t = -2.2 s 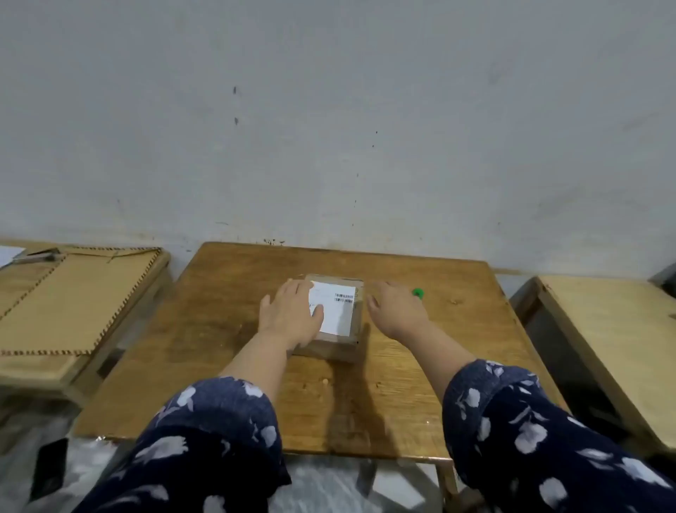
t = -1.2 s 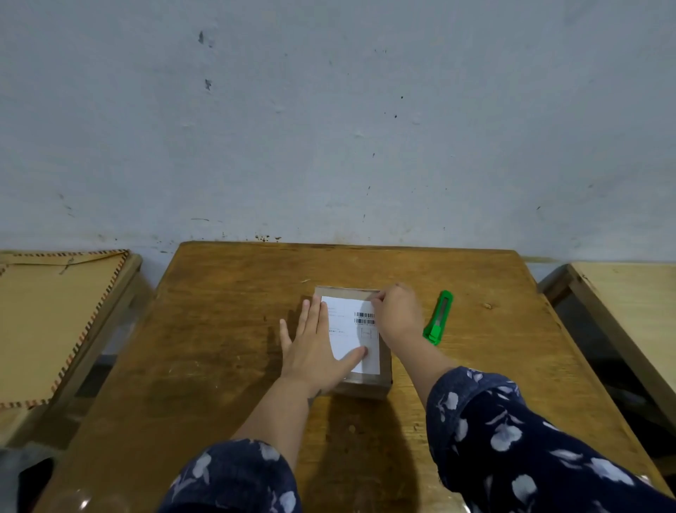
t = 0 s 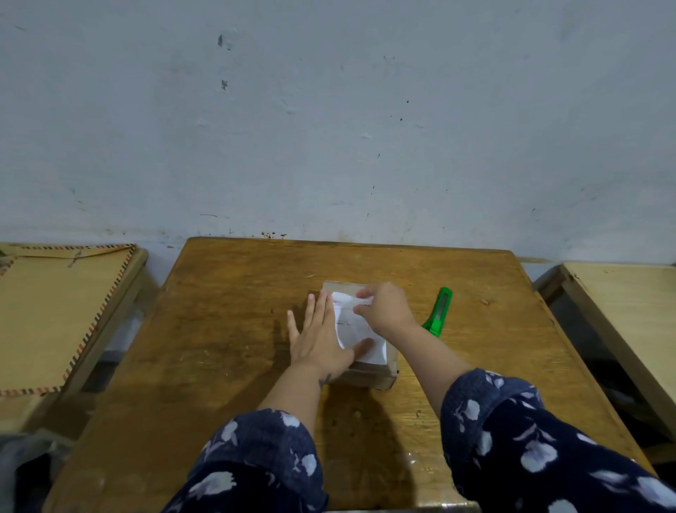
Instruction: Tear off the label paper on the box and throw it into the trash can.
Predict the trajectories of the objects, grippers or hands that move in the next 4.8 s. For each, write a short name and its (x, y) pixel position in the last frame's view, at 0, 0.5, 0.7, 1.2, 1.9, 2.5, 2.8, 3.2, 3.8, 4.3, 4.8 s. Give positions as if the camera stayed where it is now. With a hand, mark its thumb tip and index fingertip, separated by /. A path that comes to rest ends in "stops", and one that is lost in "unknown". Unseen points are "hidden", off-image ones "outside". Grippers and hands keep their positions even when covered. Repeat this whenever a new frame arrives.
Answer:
white barcode label: (359, 329) (359, 333) (359, 334) (384, 320) (433, 307) (602, 453) outside outside outside outside outside
left hand: (374, 338)/(328, 290) (370, 353)/(329, 293) (352, 378)/(327, 304) (350, 374)/(327, 304) (429, 262)/(431, 262) (596, 390)/(596, 403) outside (585, 484)/outside outside outside outside
right hand: (355, 305)/(358, 294) (364, 295)/(365, 300) (365, 294)/(364, 297) (406, 289)/(396, 303) (444, 269)/(444, 274) (591, 394)/(606, 410) outside outside outside outside outside

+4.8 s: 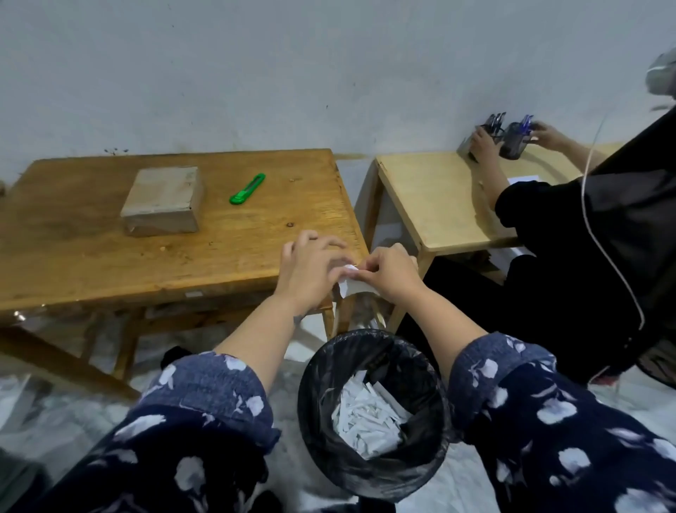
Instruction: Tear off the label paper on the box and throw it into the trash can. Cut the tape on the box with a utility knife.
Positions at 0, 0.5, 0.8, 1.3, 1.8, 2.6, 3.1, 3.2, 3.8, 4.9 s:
white barcode label: (353, 281) (375, 302) (399, 293) (395, 353) hidden hidden hidden hidden hidden hidden
green utility knife: (248, 189) (248, 189) (248, 189) (248, 189) (248, 189) (248, 189) (248, 189) (248, 189) (243, 190) (229, 182)
left hand: (353, 262)/(355, 252) (376, 277)/(377, 285) (335, 291)/(338, 293) (389, 334)/(387, 335) (378, 361)/(372, 358) (193, 205)/(202, 203) (156, 190)/(155, 180) (158, 187)/(151, 176) (170, 178)/(145, 167) (161, 182)/(139, 169)
right hand: (344, 268)/(358, 278) (380, 284)/(388, 288) (394, 281)/(405, 284) (400, 352)/(415, 347) (405, 362)/(404, 360) (248, 205)/(250, 212) (233, 200)/(240, 202) (236, 193)/(246, 194) (238, 188)/(248, 187) (221, 190)/(231, 187)

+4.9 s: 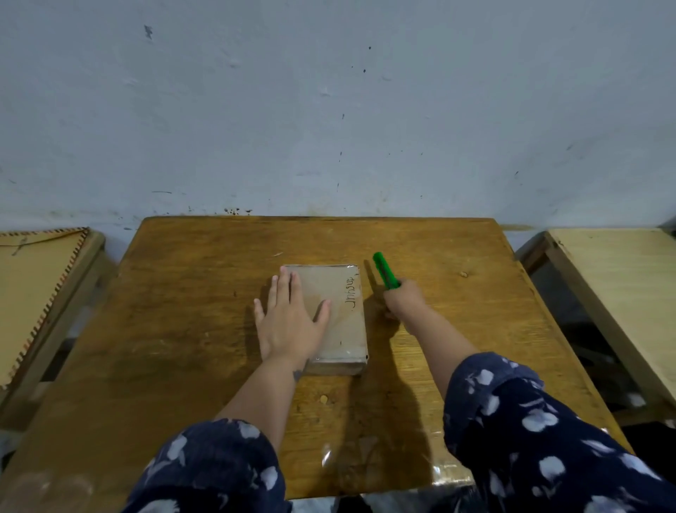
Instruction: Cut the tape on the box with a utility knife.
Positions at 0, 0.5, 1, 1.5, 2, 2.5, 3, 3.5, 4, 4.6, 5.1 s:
green utility knife: (390, 278) (394, 240) (391, 280) (350, 262) (330, 262) (340, 261) (355, 262) (374, 260) (396, 264) (414, 268) (393, 288)
right hand: (385, 295)/(390, 284) (399, 255)/(393, 250) (376, 286)/(379, 281) (358, 263)/(344, 243) (331, 268)/(313, 247) (333, 275)/(323, 250) (353, 266)/(334, 251) (372, 262)/(348, 246) (396, 265)/(368, 245) (409, 271)/(386, 247) (394, 287)/(373, 265)

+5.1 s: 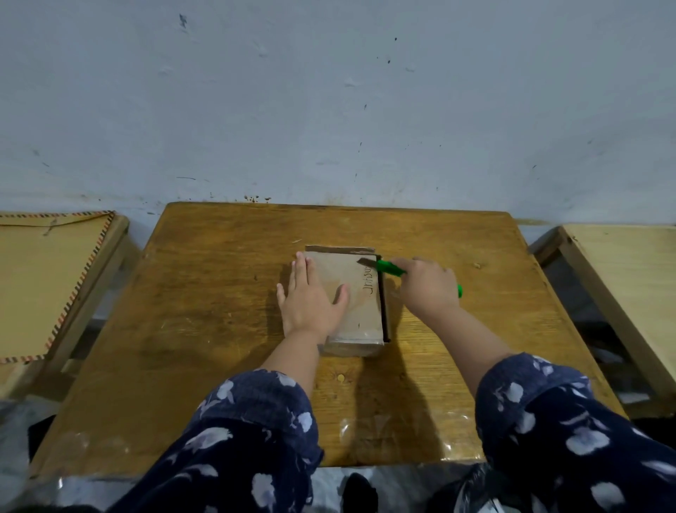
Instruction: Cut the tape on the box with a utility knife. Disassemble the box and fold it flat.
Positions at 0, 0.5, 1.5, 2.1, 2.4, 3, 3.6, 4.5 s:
green utility knife: (410, 275) (382, 321) (376, 339) (442, 342) (454, 344) (455, 312) (439, 268) (444, 279)
left hand: (345, 281)/(307, 251) (319, 344)/(304, 284) (318, 341)/(302, 285) (318, 341)/(302, 285) (323, 342)/(304, 285) (368, 291)/(346, 253) (374, 287)/(354, 255) (385, 292)/(351, 252)
right hand: (411, 273)/(390, 253) (379, 316)/(361, 294) (369, 341)/(344, 310) (435, 343)/(402, 319) (451, 341)/(431, 317) (448, 307)/(450, 282) (437, 266)/(446, 249) (392, 272)/(393, 260)

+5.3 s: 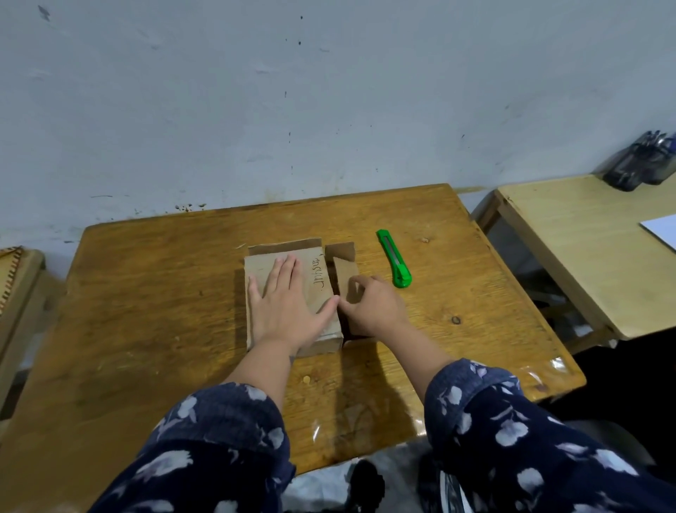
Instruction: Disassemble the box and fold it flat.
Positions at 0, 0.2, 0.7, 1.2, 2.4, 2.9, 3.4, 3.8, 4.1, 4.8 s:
brown cardboard box: (302, 297) (310, 297) (318, 291) (281, 301) (280, 330) (283, 316) (286, 298) (286, 291) (281, 292) (276, 299)
left hand: (337, 291)/(296, 252) (337, 290)/(296, 252) (332, 291)/(306, 244) (274, 313)/(205, 279) (228, 344)/(218, 294) (234, 323)/(221, 287) (239, 315)/(230, 283) (241, 307)/(233, 277) (230, 301)/(211, 281) (169, 321)/(164, 288)
right hand: (337, 295)/(353, 279) (373, 278)/(373, 255) (384, 291)/(392, 274) (342, 330)/(363, 317) (315, 257)/(314, 249) (330, 228)/(335, 225) (333, 218)/(325, 193) (318, 205)/(324, 187) (307, 220)/(313, 198) (275, 337)/(291, 292)

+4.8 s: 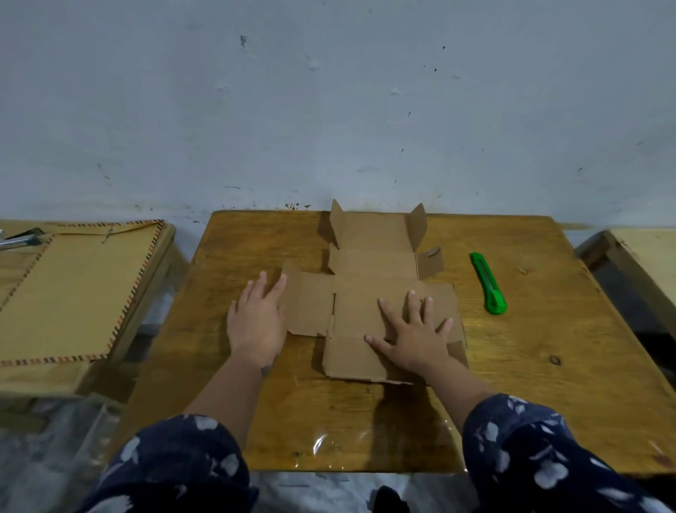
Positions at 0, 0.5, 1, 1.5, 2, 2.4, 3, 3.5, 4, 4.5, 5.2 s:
brown cardboard box: (372, 299) (376, 299) (377, 295) (374, 299) (370, 274) (370, 277) (371, 269) (375, 277) (376, 288) (366, 290) (361, 293)
left hand: (280, 300)/(279, 271) (295, 311)/(273, 291) (372, 310)/(344, 273) (363, 325)/(332, 284) (362, 307)/(326, 270) (362, 308)/(318, 272) (340, 326)/(296, 280) (341, 224)/(326, 193) (339, 241)/(341, 237) (348, 280)/(343, 264) (339, 300)/(341, 275)
right hand: (366, 335)/(383, 296) (368, 336)/(383, 297) (417, 244)/(425, 221) (430, 234)/(441, 215) (429, 227)/(441, 205) (432, 239)/(447, 215) (447, 228)/(445, 222) (444, 255)/(440, 252) (436, 247)/(431, 242) (446, 311)/(437, 301) (427, 322)/(433, 299)

